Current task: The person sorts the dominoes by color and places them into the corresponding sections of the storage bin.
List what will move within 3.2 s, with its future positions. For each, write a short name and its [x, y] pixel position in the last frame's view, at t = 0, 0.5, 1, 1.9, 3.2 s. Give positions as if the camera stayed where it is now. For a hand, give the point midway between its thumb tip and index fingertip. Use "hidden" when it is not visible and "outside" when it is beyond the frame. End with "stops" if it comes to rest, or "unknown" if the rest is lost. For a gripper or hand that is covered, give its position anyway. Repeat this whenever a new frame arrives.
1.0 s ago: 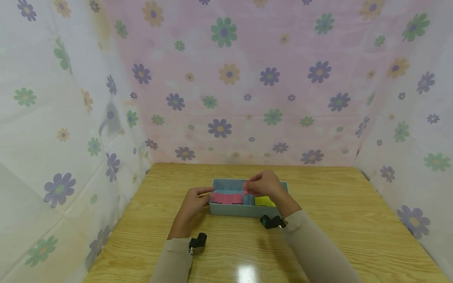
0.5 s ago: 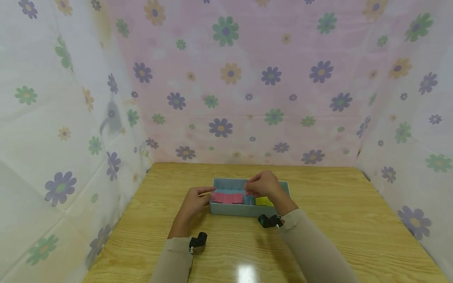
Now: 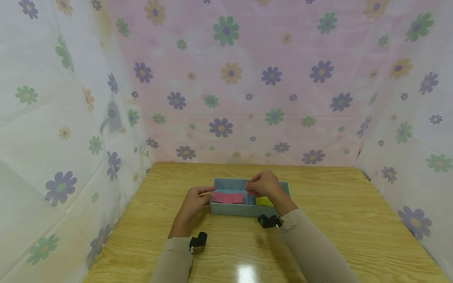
right hand: [251, 187] [251, 186] [243, 185] [230, 182] unknown

